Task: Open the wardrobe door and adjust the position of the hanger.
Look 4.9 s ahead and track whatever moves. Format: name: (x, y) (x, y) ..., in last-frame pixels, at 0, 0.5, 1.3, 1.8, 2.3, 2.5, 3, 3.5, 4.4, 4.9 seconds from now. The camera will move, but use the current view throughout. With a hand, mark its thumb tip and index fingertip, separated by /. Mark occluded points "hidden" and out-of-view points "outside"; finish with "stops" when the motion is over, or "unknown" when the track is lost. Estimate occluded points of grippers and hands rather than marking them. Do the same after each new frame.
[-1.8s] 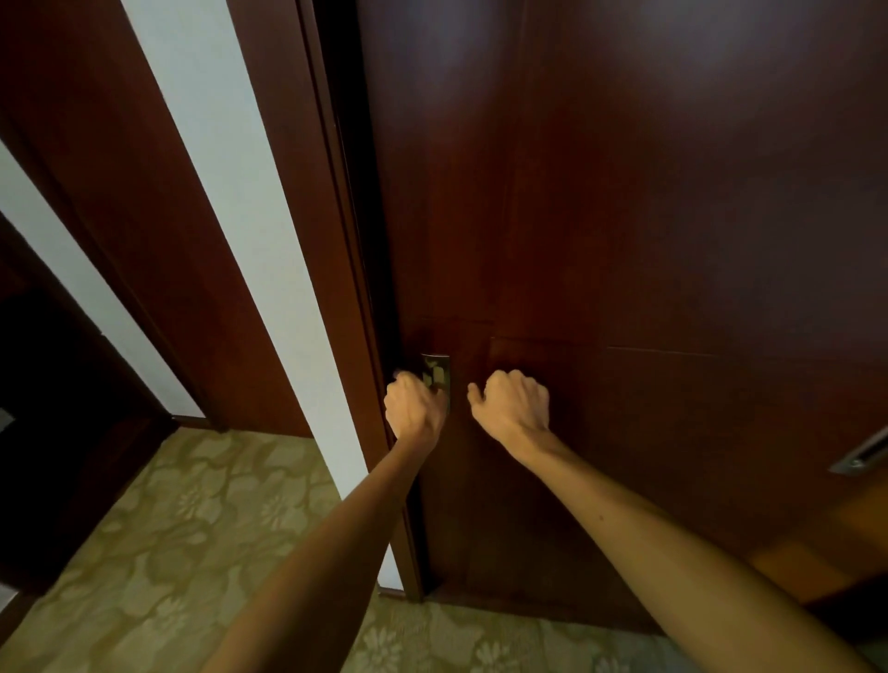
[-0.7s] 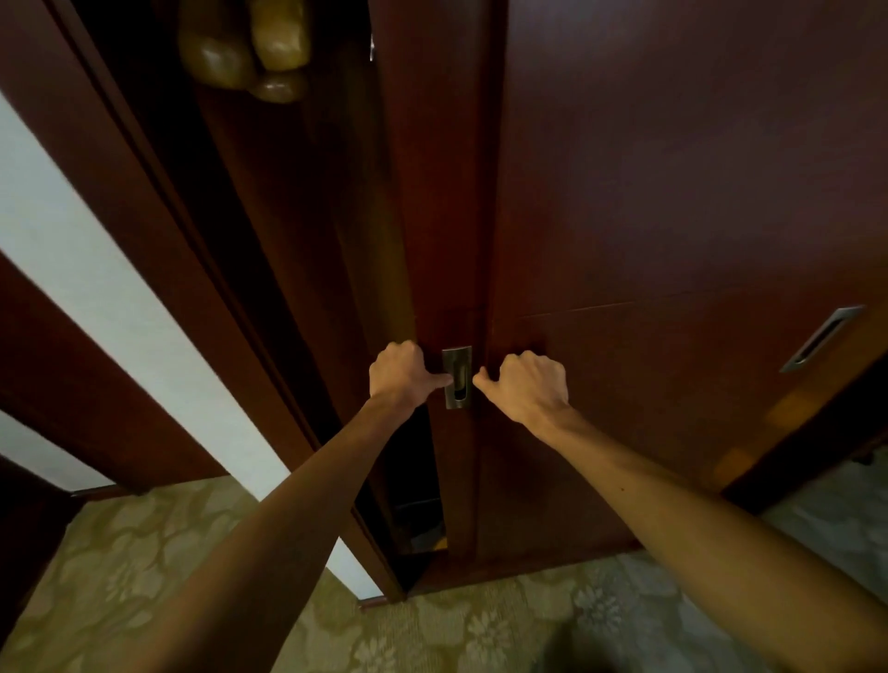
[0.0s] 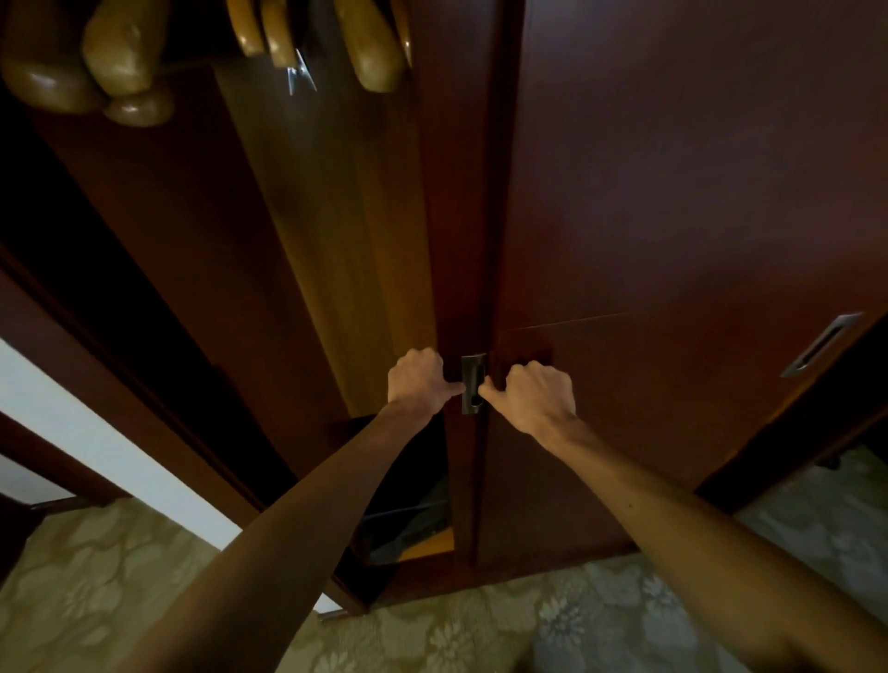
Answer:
dark red sliding wardrobe door: (463, 264) (542, 247) (629, 241) (652, 245) outside stops
pair of red padded hangers: hidden hidden hidden hidden outside outside outside outside (427, 283) (418, 330)
left hand: (461, 382)/(435, 382) (519, 381)/(498, 370) (606, 379)/(578, 355) (622, 384)/(600, 354) (538, 160)/(539, 159) outside outside outside (461, 243)/(437, 257) (378, 346)/(398, 329)
right hand: (481, 374)/(517, 406) (541, 365)/(576, 394) (607, 355)/(643, 385) (620, 356)/(655, 384) (556, 149)/(591, 178) outside outside outside (455, 286)/(473, 217) (458, 359)/(445, 324)

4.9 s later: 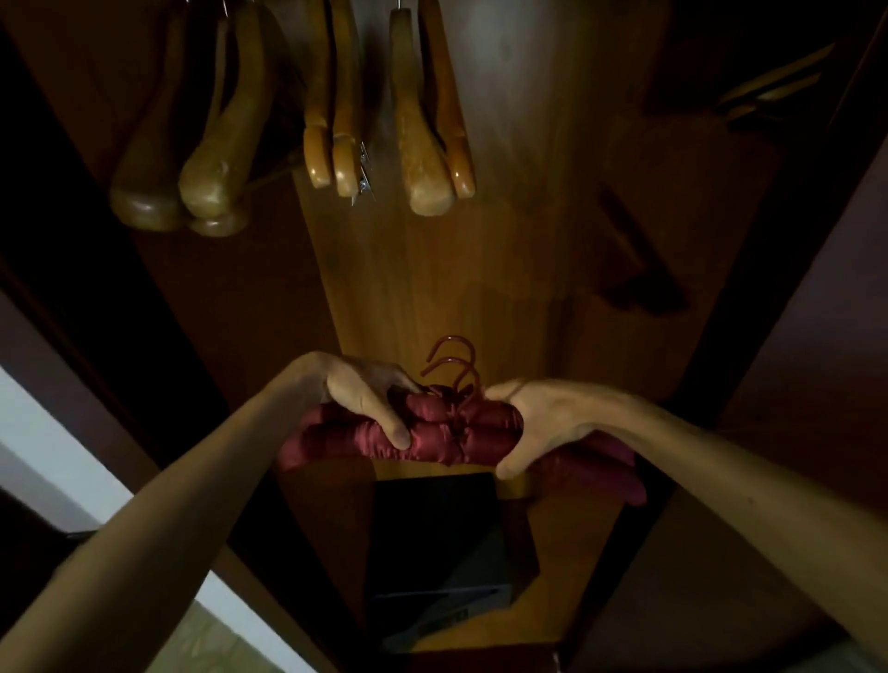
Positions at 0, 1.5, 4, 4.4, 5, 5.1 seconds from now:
pair of red padded hangers: (455, 430) (544, 10) (552, 32) stops
pair of brown and pale wooden hangers: (445, 104) (445, 104) (454, 296) (448, 326) (469, 395) (481, 396)
left hand: (412, 454)/(435, 430) outside (482, 267)/(452, 276) (455, 359)/(439, 334) (427, 422)/(427, 390) (434, 399)/(418, 358)
right hand: (496, 475)/(484, 428) outside (415, 355)/(455, 266) (487, 345)/(501, 261) (469, 424)/(484, 441) (462, 417)/(483, 424)

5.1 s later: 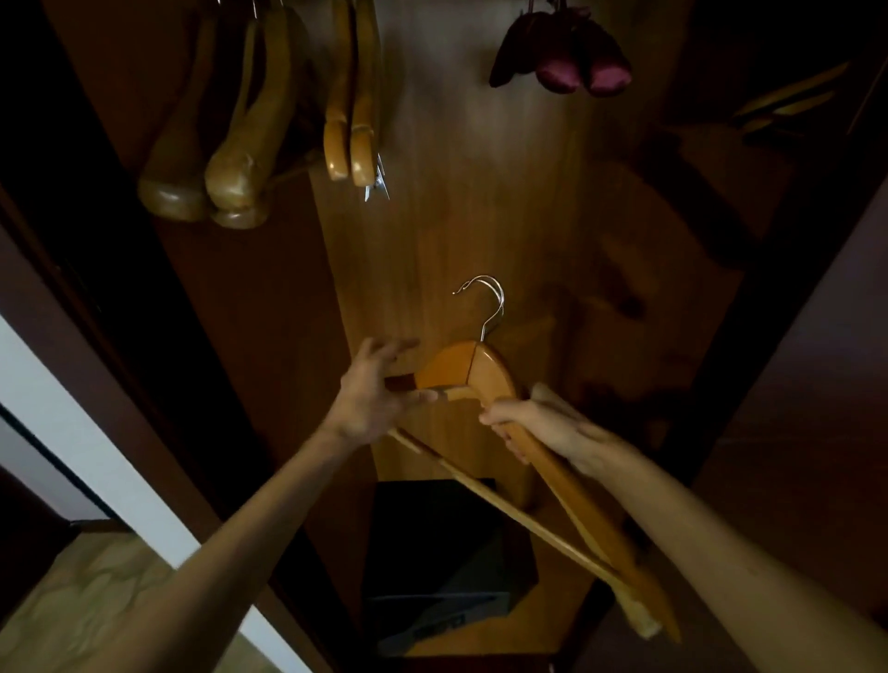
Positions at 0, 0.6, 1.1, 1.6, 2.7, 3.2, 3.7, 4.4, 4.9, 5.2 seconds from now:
pair of brown and pale wooden hangers: (488, 395) (513, 460) (525, 297) (463, 93) (488, 108) stops
pair of wooden hangers with metal clips: (351, 94) (351, 94) (351, 94) (351, 94) (351, 94) (350, 103) (376, 119) (377, 360) (428, 392) (482, 376)
left hand: (441, 397)/(427, 357) (503, 434)/(500, 423) (510, 216)/(486, 230) outside/(450, 11) outside/(356, 13) (388, 45)/(375, 80) (380, 84)/(382, 104) (403, 357)/(392, 351) (394, 425)/(396, 413) (431, 367)/(413, 325)
right hand: (469, 416)/(489, 424) (486, 397)/(482, 403) (527, 198)/(537, 226) outside/(461, 6) (481, 42)/(500, 55) (289, 139)/(359, 57) (347, 123)/(350, 126) (428, 368)/(446, 309) (456, 433)/(468, 410) (473, 396)/(481, 397)

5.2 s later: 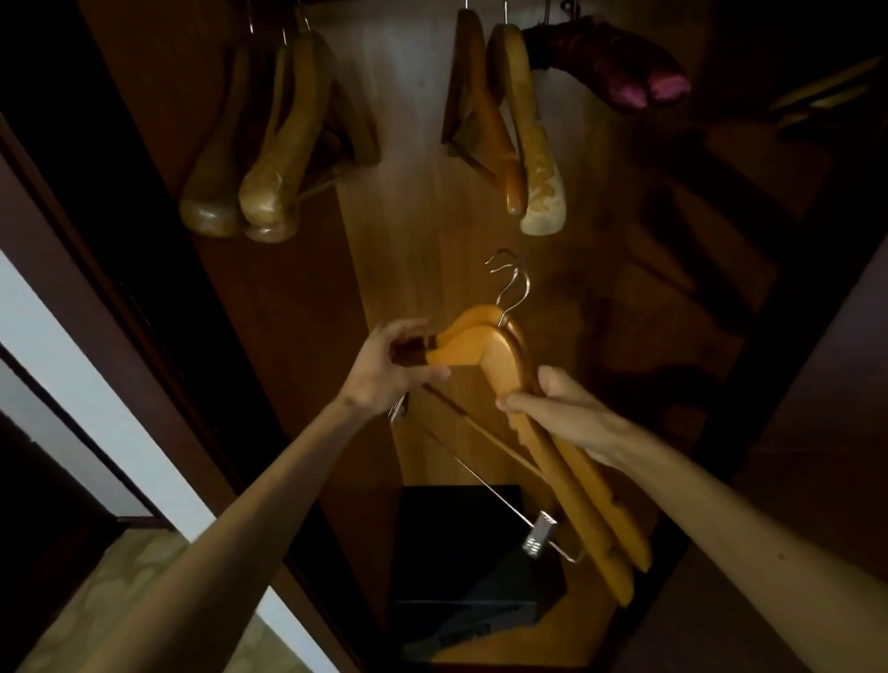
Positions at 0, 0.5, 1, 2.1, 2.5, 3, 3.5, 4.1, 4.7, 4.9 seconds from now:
dark red sliding wardrobe door: (777, 333) (777, 333) (777, 333) (777, 333) (777, 333) (777, 333) (777, 333) (790, 348) (748, 382) (729, 376)
pair of wooden hangers with metal clips: (502, 382) (505, 447) (446, 269) (406, 120) (406, 122) (387, 191) stops
left hand: (452, 373)/(434, 331) (498, 401)/(490, 412) (418, 195)/(408, 210) (391, 51)/(385, 73) (389, 78)/(375, 97) (556, 282)/(553, 278) (714, 442)/(701, 410) (720, 443)/(696, 432) (626, 447)/(610, 441) (596, 459)/(567, 458)
right hand: (493, 402)/(501, 402) (476, 415)/(483, 411) (433, 180)/(437, 218) (393, 62)/(394, 91) (396, 65)/(410, 94) (540, 295)/(532, 305) (679, 482)/(666, 495) (686, 496)/(679, 475) (641, 502)/(645, 507) (600, 499)/(616, 517)

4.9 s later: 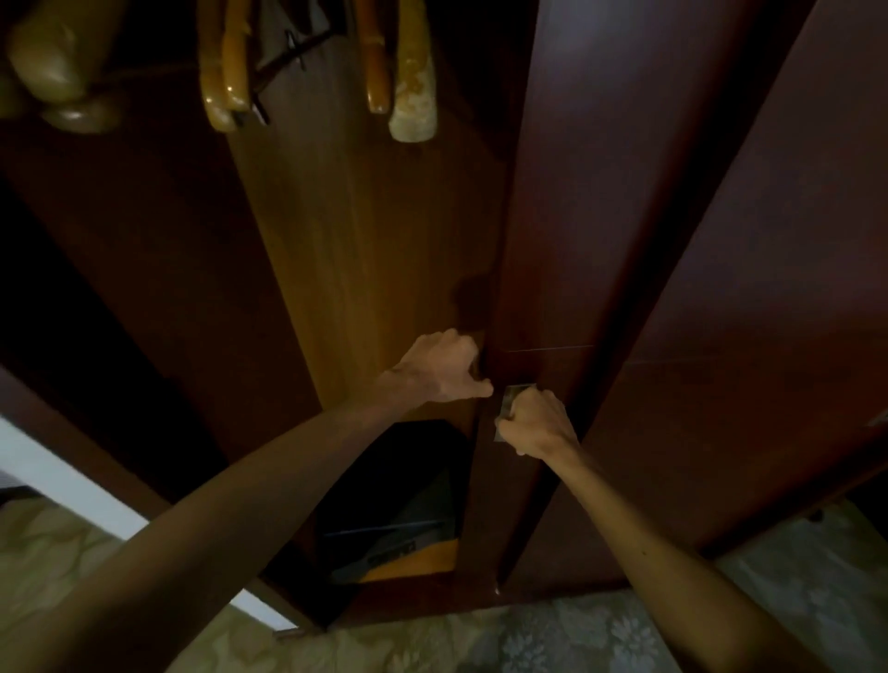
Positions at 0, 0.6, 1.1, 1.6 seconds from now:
dark red sliding wardrobe door: (569, 264) (472, 283) (394, 303) (345, 336)
left hand: (493, 382)/(468, 382) (379, 388)/(352, 406) (290, 391)/(266, 413) (209, 408)/(201, 460)
right hand: (499, 419)/(511, 433) (396, 445)/(411, 451) (303, 460)/(323, 454) (252, 447)/(257, 444)

